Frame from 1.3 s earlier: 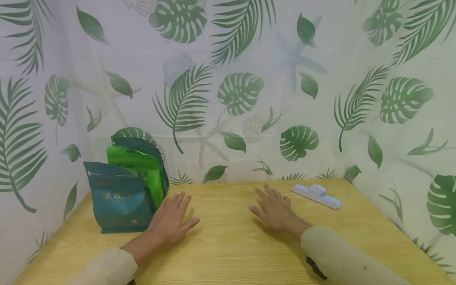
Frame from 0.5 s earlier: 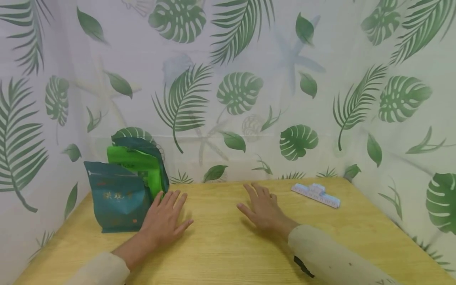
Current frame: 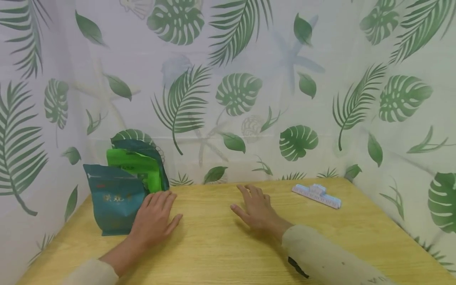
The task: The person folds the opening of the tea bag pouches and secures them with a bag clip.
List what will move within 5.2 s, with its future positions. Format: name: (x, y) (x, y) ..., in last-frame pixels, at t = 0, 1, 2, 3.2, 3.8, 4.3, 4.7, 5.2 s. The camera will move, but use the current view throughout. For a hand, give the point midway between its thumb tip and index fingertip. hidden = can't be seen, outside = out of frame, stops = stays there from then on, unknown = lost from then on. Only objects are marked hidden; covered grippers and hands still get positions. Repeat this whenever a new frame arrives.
dark teal tea pouch: (117, 203) (117, 203) (117, 203) (117, 203) (117, 203) (117, 203) (125, 200) (128, 199)
left hand: (190, 198) (174, 196) (159, 198) (131, 199) (115, 203) (116, 207) (120, 209) (124, 209)
right hand: (241, 190) (220, 194) (207, 196) (178, 204) (164, 213) (159, 220) (159, 223) (162, 223)

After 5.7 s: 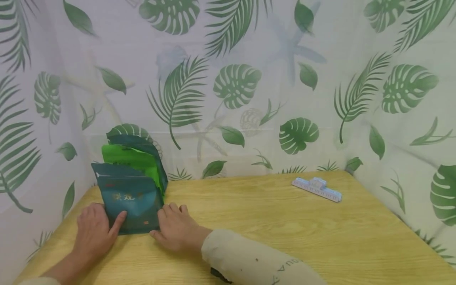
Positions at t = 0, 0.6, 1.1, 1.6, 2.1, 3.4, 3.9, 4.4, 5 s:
dark teal tea pouch: (130, 201) (135, 203) (140, 202) (149, 201) (154, 201) (171, 198) (178, 195) (184, 194) (195, 190)
left hand: (131, 208) (137, 209) (144, 209) (151, 208) (155, 207) (168, 204) (175, 201) (181, 199) (190, 195)
right hand: (170, 220) (175, 218) (181, 215) (188, 213) (194, 214) (207, 211) (213, 210) (218, 208) (227, 205)

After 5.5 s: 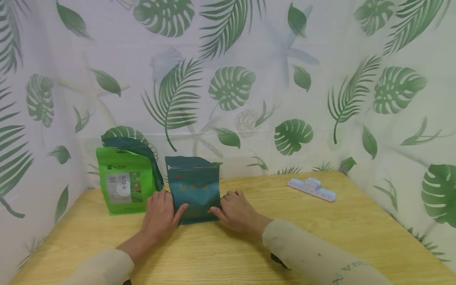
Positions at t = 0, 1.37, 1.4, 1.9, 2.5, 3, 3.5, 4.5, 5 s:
dark teal tea pouch: (195, 191) (208, 190) (208, 189) (209, 189) (214, 188) (221, 188) stops
left hand: (190, 198) (202, 197) (202, 197) (203, 196) (208, 195) (213, 196) (215, 197) (212, 192) (211, 181)
right hand: (226, 206) (236, 205) (236, 205) (235, 205) (244, 206) (248, 205) (250, 204) (250, 197) (251, 188)

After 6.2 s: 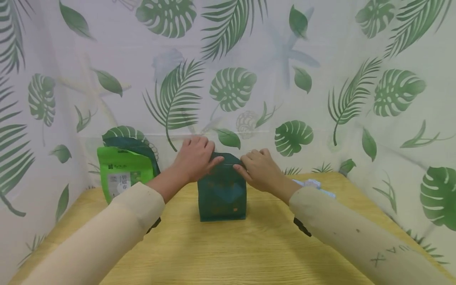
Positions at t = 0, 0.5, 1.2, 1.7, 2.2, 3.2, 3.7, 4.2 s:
right hand: (247, 166) (246, 165) (248, 157) (243, 165) (243, 169) (270, 161) (292, 163) (305, 172)

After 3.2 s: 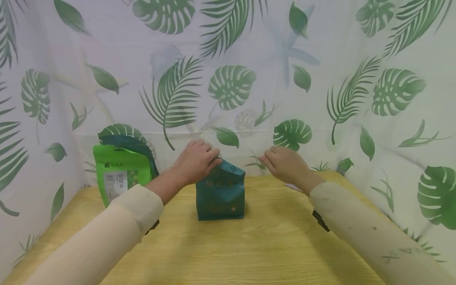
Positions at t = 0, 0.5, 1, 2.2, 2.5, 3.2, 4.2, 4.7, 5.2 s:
lilac bag clip: (295, 188) (295, 188) (304, 190) (298, 184) (286, 178) (268, 172) (254, 171) (242, 169) (234, 166)
right hand: (269, 160) (291, 162) (303, 172) (302, 175) (292, 172) (275, 164) (263, 164) (251, 163) (241, 158)

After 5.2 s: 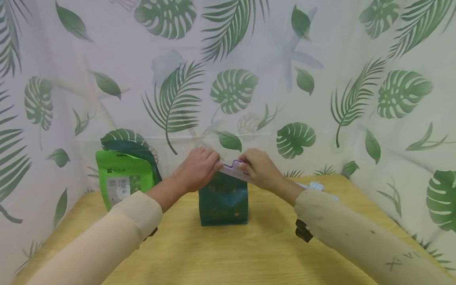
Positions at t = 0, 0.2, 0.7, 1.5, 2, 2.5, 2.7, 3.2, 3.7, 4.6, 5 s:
dark teal tea pouch: (223, 195) (223, 195) (223, 194) (223, 193) (223, 193) (223, 193) (223, 192) (225, 183) (226, 176) (226, 167) (226, 168)
lilac bag clip: (237, 171) (235, 170) (234, 169) (232, 170) (232, 169) (232, 169) (232, 168) (234, 161) (235, 155) (234, 146) (234, 147)
left hand: (227, 162) (226, 162) (222, 162) (214, 182) (213, 191) (215, 204) (213, 206) (214, 198) (214, 192) (216, 182) (216, 185)
right hand: (244, 162) (243, 160) (244, 162) (249, 180) (249, 193) (252, 204) (252, 203) (253, 195) (252, 189) (252, 184) (249, 187)

